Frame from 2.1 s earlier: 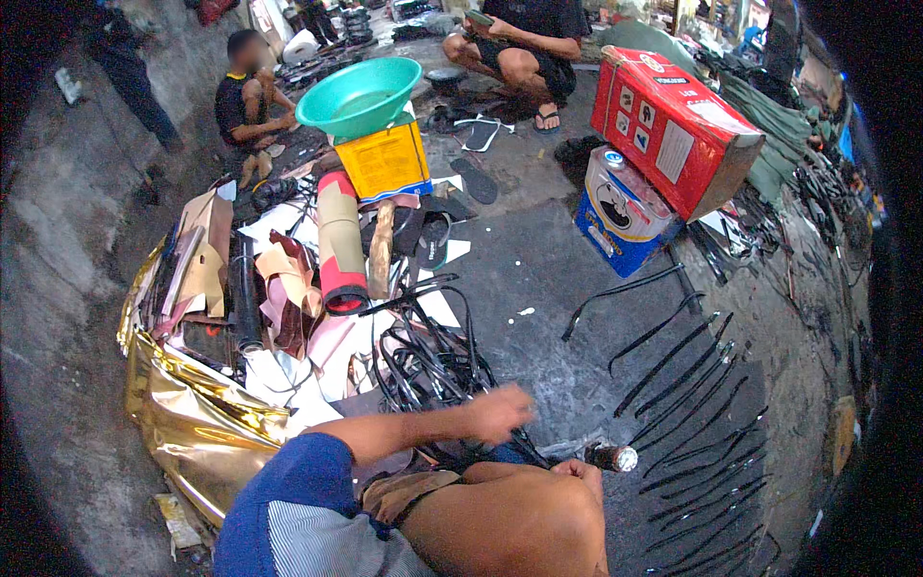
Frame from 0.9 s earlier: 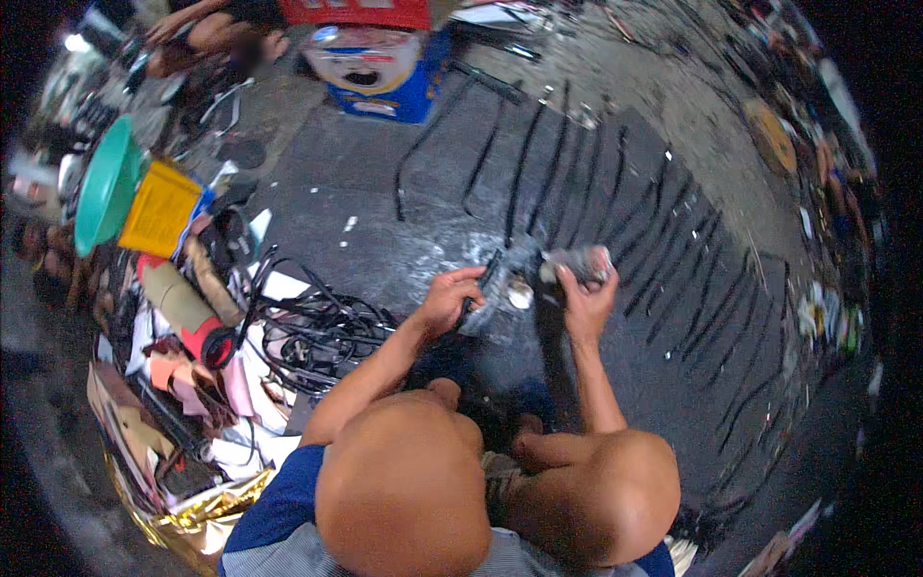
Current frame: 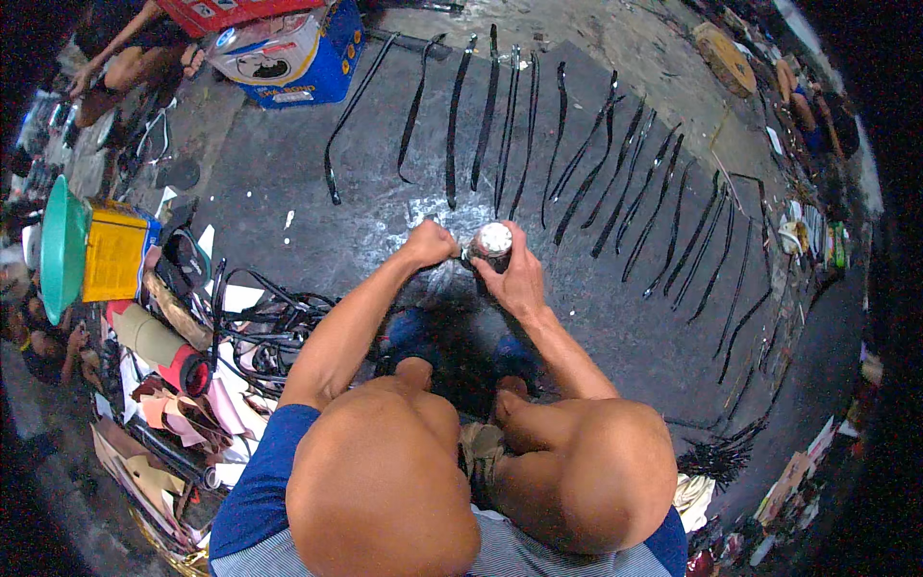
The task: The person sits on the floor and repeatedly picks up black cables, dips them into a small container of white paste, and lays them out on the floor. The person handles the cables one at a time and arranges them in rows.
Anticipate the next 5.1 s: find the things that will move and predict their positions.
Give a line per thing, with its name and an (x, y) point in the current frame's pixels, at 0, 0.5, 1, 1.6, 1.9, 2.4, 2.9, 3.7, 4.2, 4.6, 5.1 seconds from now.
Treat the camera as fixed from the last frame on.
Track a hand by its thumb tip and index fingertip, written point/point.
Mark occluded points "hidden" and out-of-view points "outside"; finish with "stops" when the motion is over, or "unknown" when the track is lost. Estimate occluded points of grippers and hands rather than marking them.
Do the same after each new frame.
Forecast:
black strap: (463, 254) (382, 284) (523, 243) (635, 57) (638, 16) (573, 105) hidden hidden hidden hidden hidden
left hand: (453, 253)/(451, 253) (479, 267)/(478, 236) (476, 266)/(477, 236) (473, 272)/(474, 233) (435, 314)/(430, 277) (422, 321)/(422, 300) (435, 324)/(439, 311) (587, 455)/(583, 450) (583, 456)/(578, 451) (580, 455)/(574, 451) (583, 448)/(577, 446)
right hand: (477, 259)/(510, 221) (496, 258)/(496, 244) (570, 238)/(585, 219) outside (703, 20)/(701, 20) (566, 154)/(567, 157) (611, 300)/(593, 318) outside outside outside outside

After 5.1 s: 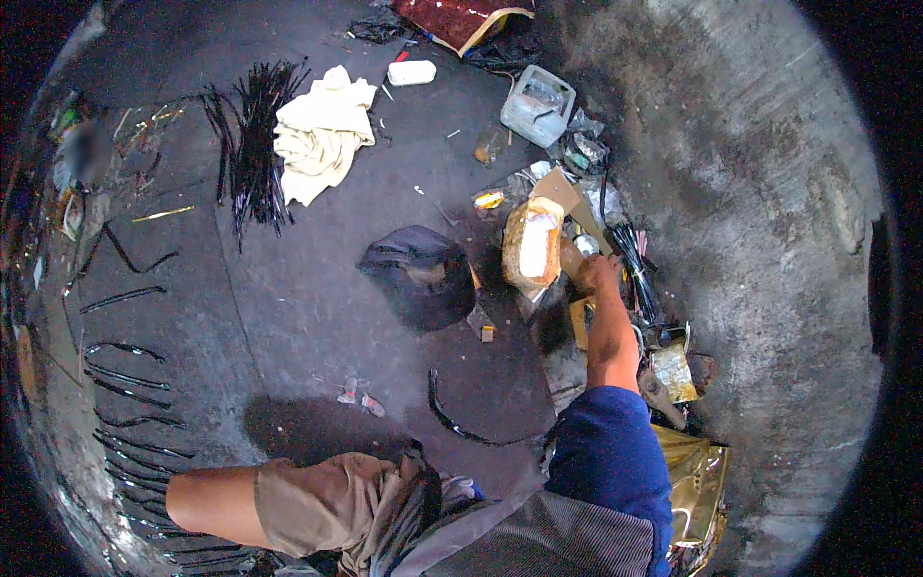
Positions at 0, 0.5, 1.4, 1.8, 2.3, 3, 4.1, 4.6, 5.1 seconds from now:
left hand: (296, 463)/(302, 461) (288, 470)/(294, 468) outside outside outside outside outside outside outside
right hand: (582, 273)/(589, 259) (585, 228)/(581, 215) (262, 541)/(263, 535) (282, 563)/(277, 554) (263, 576)/(262, 565) outside outside outside outside

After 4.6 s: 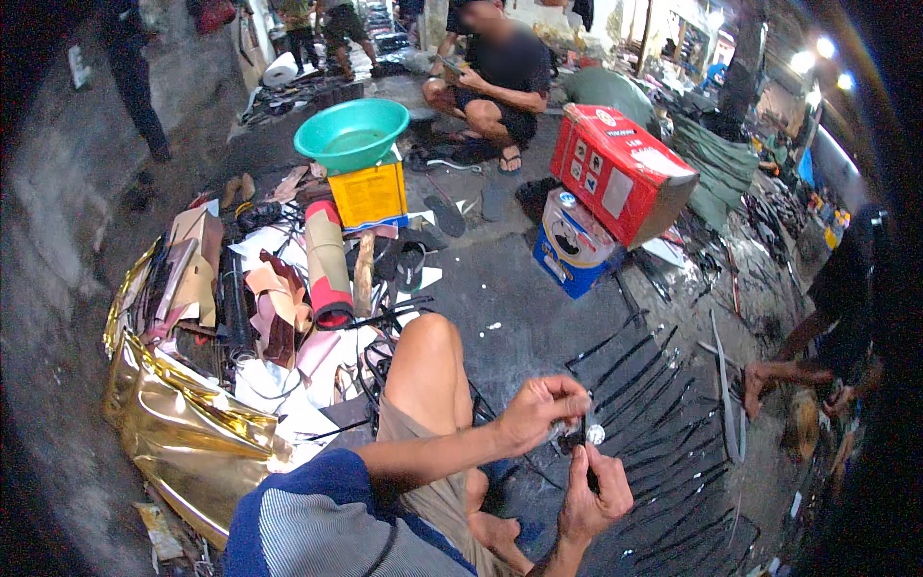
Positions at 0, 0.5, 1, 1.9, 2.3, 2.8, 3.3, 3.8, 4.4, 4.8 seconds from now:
black strap: (583, 430) (560, 400) (532, 431) (554, 460) stops
black strap: (603, 342) (603, 342) (603, 342) (613, 326) (588, 348) (560, 418) (562, 426) (556, 432) (529, 396) (520, 378)
left hand: (581, 402)/(581, 404) (544, 304)/(545, 305) (525, 319)/(520, 322) (572, 359)/(575, 359) (586, 382)/(588, 383) (550, 400)/(558, 391) (555, 403)/(561, 398) (549, 394)/(554, 392) (529, 330)/(530, 333) (508, 260)/(505, 266)
right hand: (581, 450)/(589, 445) (561, 488)/(570, 483) (534, 544)/(540, 542) (551, 536)/(573, 531) (576, 407)/(604, 387) (548, 423)/(568, 407) (553, 424)/(569, 411) (554, 413)/(563, 407) (538, 446)/(548, 444) (533, 485)/(543, 482)

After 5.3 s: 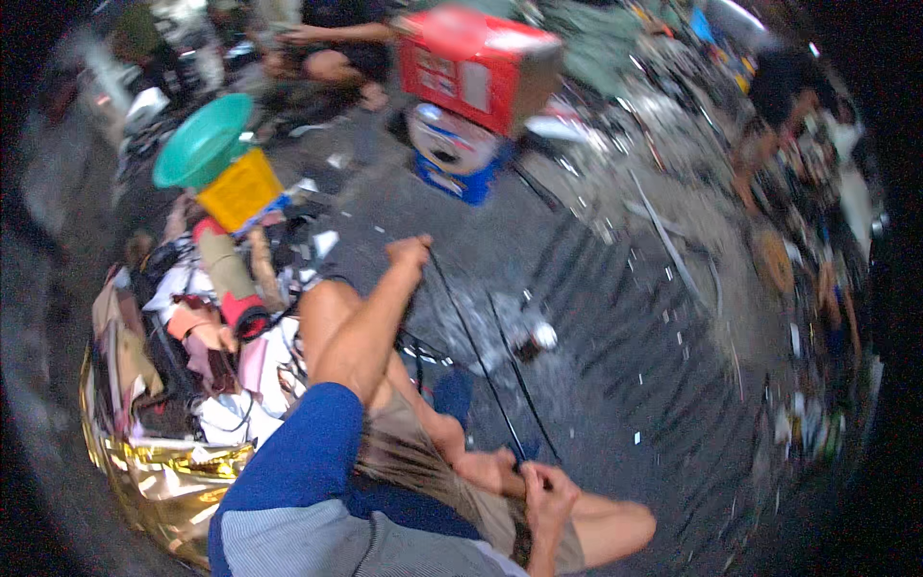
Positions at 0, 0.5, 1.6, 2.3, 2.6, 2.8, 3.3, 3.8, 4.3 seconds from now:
black strap: (545, 257) (545, 257) (516, 362) (499, 339) (485, 325) (480, 343) (481, 376) (489, 379) hidden
black strap: (567, 270) (567, 270) (567, 270) (567, 270) (567, 270) (567, 270) (567, 270) (578, 257) (529, 313)
left hand: (426, 246)/(424, 246) (512, 311)/(526, 298) (510, 348)/(511, 339) (480, 290)/(486, 291) (441, 226)/(443, 223) (434, 223)/(434, 226) (446, 273)/(442, 273) (542, 309)/(543, 307) (530, 340)/(531, 331)
right hand: (527, 470)/(532, 470) (548, 468)/(567, 463) (511, 367)/(524, 352) (512, 389)/(522, 379) (516, 426)/(526, 418) (521, 457)/(528, 449) (526, 483)/(528, 482) (560, 461)/(586, 451) (519, 356)/(540, 324)

